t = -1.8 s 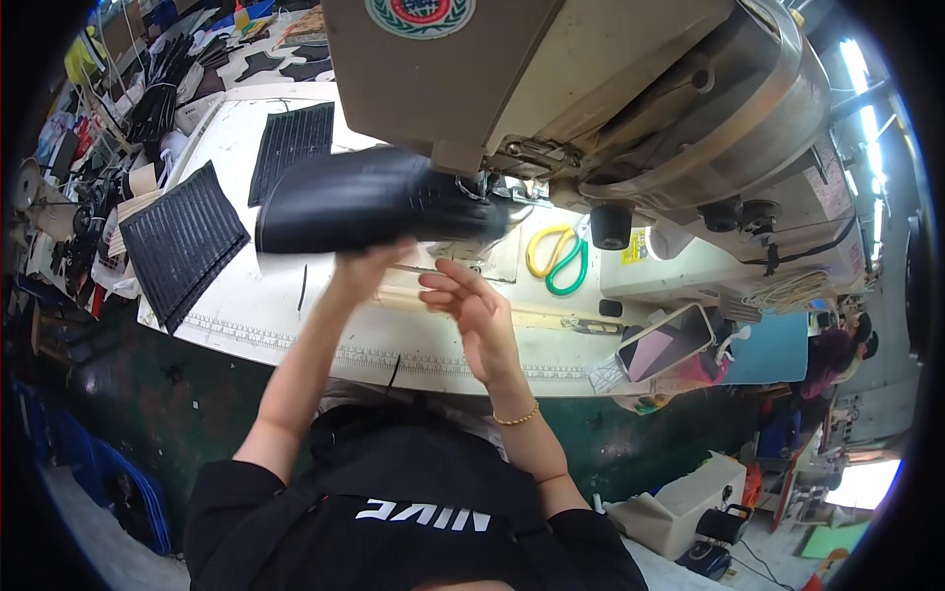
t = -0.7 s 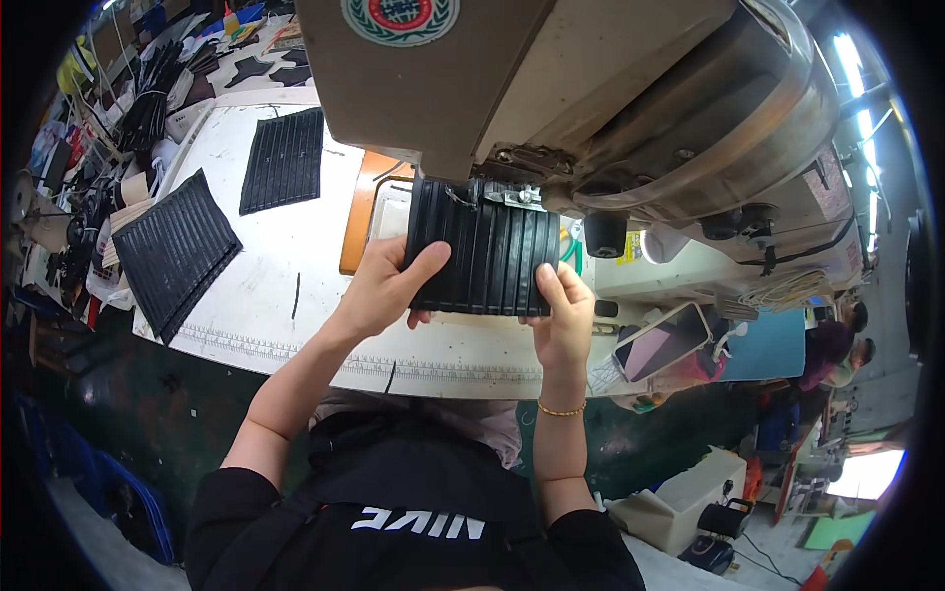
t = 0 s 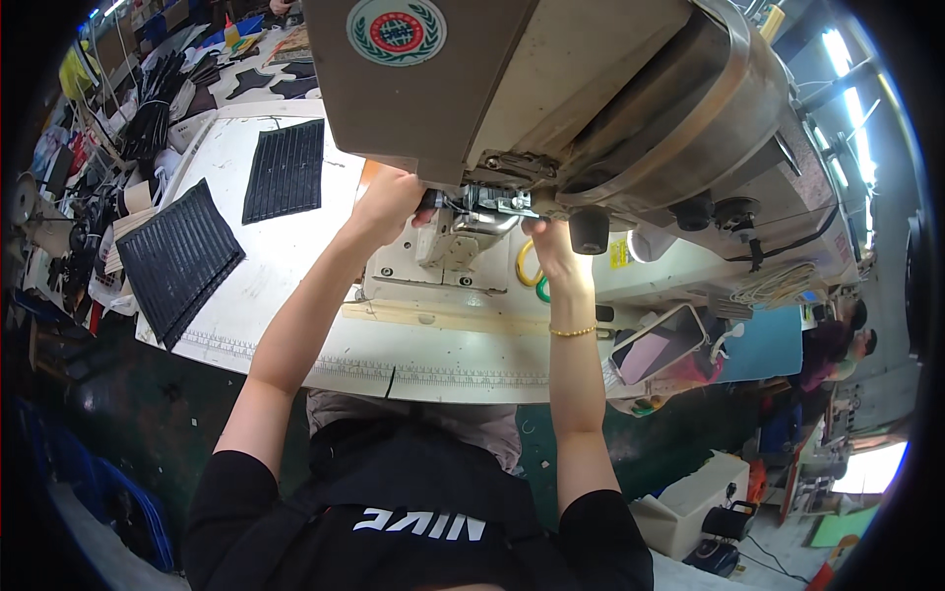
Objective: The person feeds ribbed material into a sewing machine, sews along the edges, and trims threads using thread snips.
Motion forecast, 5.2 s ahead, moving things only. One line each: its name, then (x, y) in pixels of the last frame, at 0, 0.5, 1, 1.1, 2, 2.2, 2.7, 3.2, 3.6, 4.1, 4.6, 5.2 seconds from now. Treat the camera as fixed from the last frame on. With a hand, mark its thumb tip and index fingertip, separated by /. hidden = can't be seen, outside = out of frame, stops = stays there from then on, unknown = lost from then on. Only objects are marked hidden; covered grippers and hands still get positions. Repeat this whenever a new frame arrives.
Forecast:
black ribbed panel: (439, 199) (433, 322) (450, 312) (451, 308) (459, 243) (459, 230) (443, 212) (411, 204) (392, 201) (415, 269) (461, 293) (465, 271)
left hand: (443, 159)/(445, 184) (437, 329)/(436, 301) (424, 342)/(437, 329) (423, 336)/(435, 326) (430, 216)/(433, 224) (436, 184)/(436, 189) (445, 161)/(441, 142) (411, 179)/(413, 185) (410, 193)/(413, 218) (417, 303)/(417, 272) (417, 327)/(420, 320) (426, 280)/(429, 291)
right hand: (556, 188)/(551, 193) (495, 255)/(492, 282) (515, 250)/(514, 255) (513, 251)/(513, 254) (525, 282)/(518, 284) (527, 252)/(523, 254) (532, 221)/(531, 230) (548, 229)/(538, 233) (555, 249)/(544, 249) (460, 273)/(447, 280) (511, 291)/(502, 282) (524, 330)/(520, 332)

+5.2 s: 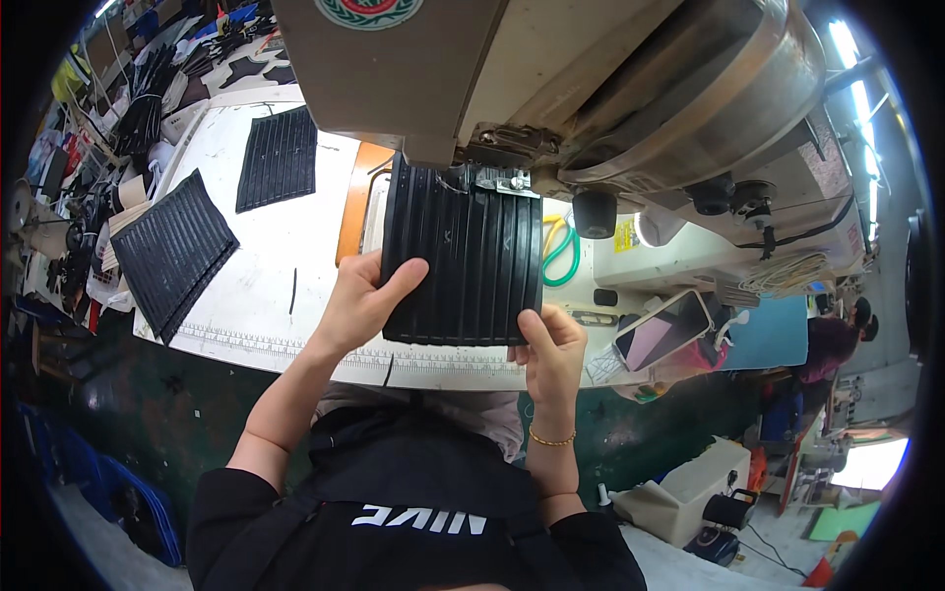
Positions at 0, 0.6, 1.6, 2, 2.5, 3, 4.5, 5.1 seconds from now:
black ribbed panel: (462, 254) (463, 210) (449, 302) (460, 284) (463, 243) (462, 216) (377, 173) (439, 276)
left hand: (421, 264)/(425, 275) (429, 170)/(429, 192) (367, 302)/(422, 306) (429, 313)/(435, 310) (429, 235)/(431, 247) (436, 159)/(435, 173) (401, 177)/(396, 180) (376, 292)/(402, 280)
right hand: (524, 314)/(520, 317) (536, 224)/(530, 227) (516, 255)/(508, 248) (523, 252)/(519, 250) (530, 276)/(525, 270) (535, 215)/(531, 210) (563, 224)/(550, 221) (481, 262)/(471, 255)

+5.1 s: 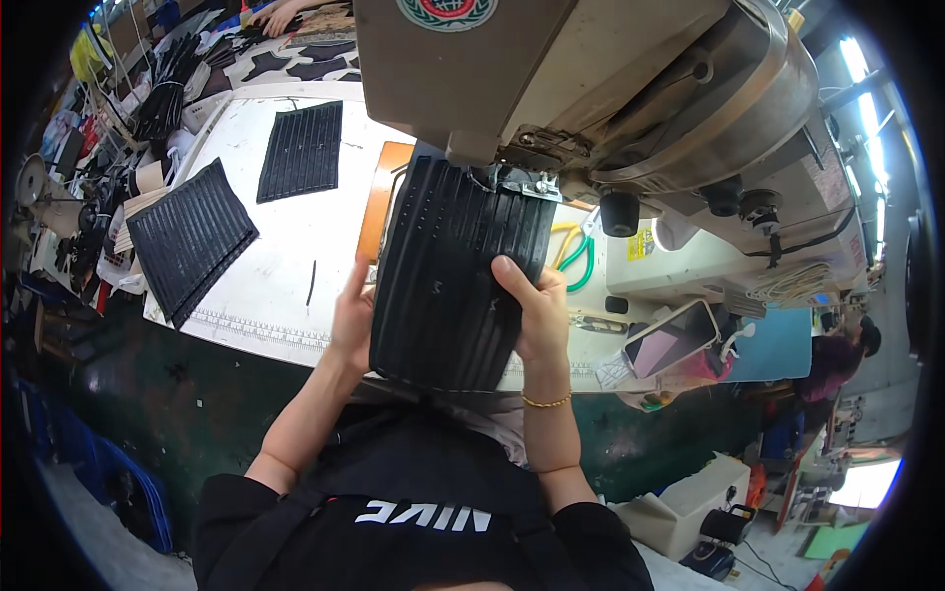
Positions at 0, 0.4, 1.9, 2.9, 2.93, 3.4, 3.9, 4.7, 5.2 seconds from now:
black ribbed panel: (459, 273) (463, 262) (394, 200) (499, 288) (499, 287) (495, 272) (496, 235) (486, 195) (410, 167)
left hand: (397, 286)/(423, 276) (429, 306)/(435, 297) (423, 227)/(431, 228) (461, 276)/(465, 289) (462, 274)/(466, 287) (455, 272)/(456, 283) (454, 243)/(454, 256) (470, 128)/(475, 134) (440, 164)/(436, 164)
right hand: (502, 261)/(491, 254) (504, 287)/(497, 286) (488, 265)/(467, 260) (564, 246)/(548, 245) (566, 248)/(550, 246) (544, 323)/(542, 314) (556, 250)/(549, 249) (561, 197)/(563, 206) (574, 204)/(570, 209)

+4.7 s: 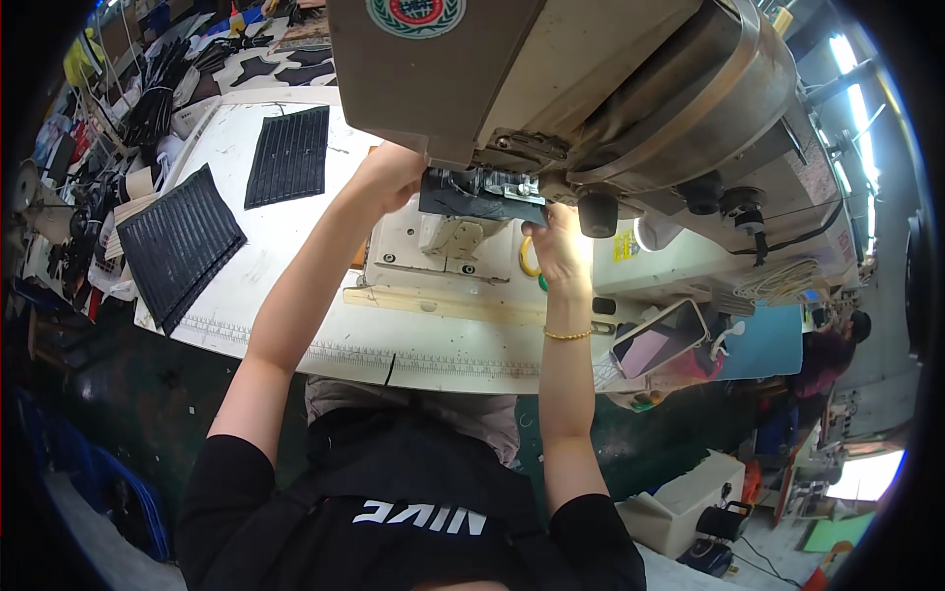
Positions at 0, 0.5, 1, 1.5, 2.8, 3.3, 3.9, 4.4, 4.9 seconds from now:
black ribbed panel: (472, 199) (397, 173) (403, 176) (452, 282) (447, 220) (418, 178) (486, 306) (489, 287) (492, 254)
left hand: (456, 133)/(461, 139) (426, 169)/(423, 169) (431, 170)/(427, 187) (362, 260)/(412, 244) (430, 184)/(426, 181) (427, 134)/(430, 129) (407, 287)/(461, 308) (452, 280)/(460, 292) (447, 260)/(453, 276)
right hand: (548, 201)/(550, 210) (561, 207)/(557, 212) (586, 229)/(570, 229) (476, 242)/(462, 246) (483, 257)/(479, 267) (498, 224)/(487, 245) (535, 281)/(518, 276) (536, 309)/(527, 293) (546, 278)/(539, 267)

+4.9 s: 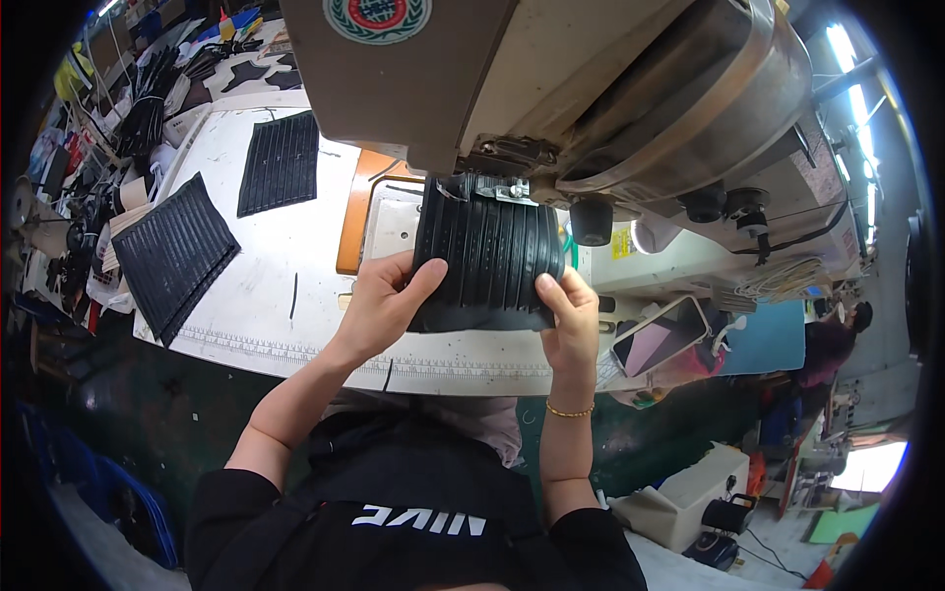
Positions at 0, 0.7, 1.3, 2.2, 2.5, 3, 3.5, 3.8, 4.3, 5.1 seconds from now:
black ribbed panel: (487, 256) (484, 231) (453, 257) (405, 331) stops
metal thread snips: (607, 325) (607, 325) (607, 325) (563, 319) (580, 310) (442, 352) (507, 339) (529, 329) (554, 331) (592, 487)
left hand: (440, 265)/(447, 281) (452, 209)/(463, 205) (399, 233)/(408, 234) (389, 388)/(398, 369) (392, 367)/(384, 352) (416, 339)/(413, 331) (397, 225)/(373, 177) (473, 199)/(463, 156) (390, 186)/(341, 136) (451, 215)/(448, 162)
right hand: (542, 279)/(535, 268) (608, 284)/(590, 281) (566, 206)/(564, 211) (581, 318)/(584, 316) (593, 297)/(590, 294) (453, 357)/(459, 345) (468, 320)/(500, 317) (496, 290)/(516, 307) (519, 291)/(537, 310) (469, 321)/(471, 306)

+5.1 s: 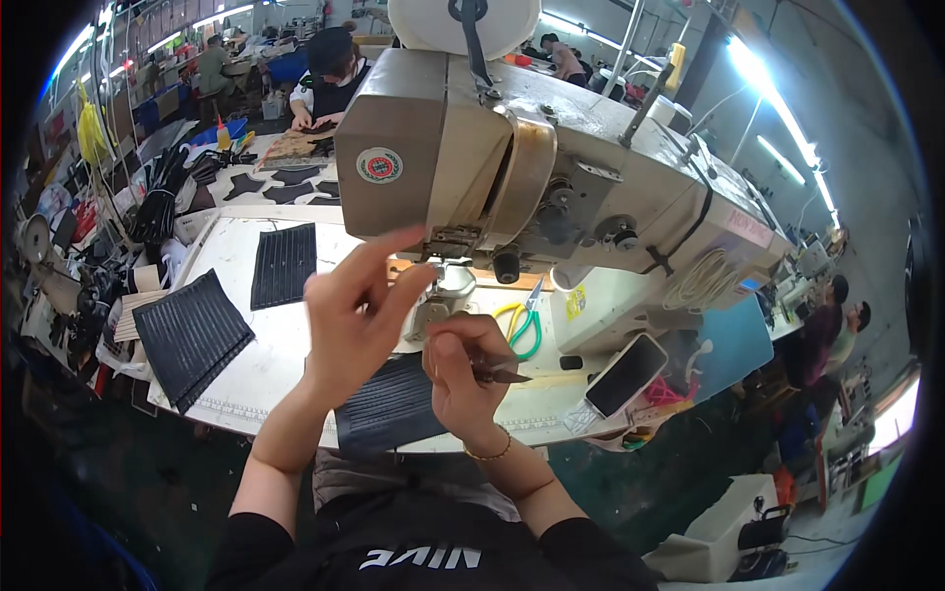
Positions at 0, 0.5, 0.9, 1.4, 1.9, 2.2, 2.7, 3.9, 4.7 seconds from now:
metal thread snips: (498, 374) (526, 334) (477, 329) (487, 317) (557, 402) (518, 328) (486, 307) hidden hidden
left hand: (418, 275)/(412, 244) (392, 324)/(387, 332) (415, 277)/(415, 267) (443, 221)/(461, 212) (449, 398)/(454, 389) (414, 314)/(412, 305) (408, 292)/(403, 282) (425, 277)/(419, 265) (431, 280)/(428, 265)
right hand: (435, 340)/(435, 330) (448, 300)/(442, 254) (428, 301)/(433, 297) (471, 281)/(481, 286) (522, 406)/(519, 397) (521, 334)/(528, 322) (475, 313)/(485, 292) (464, 312)/(492, 281) (447, 269)/(442, 291)

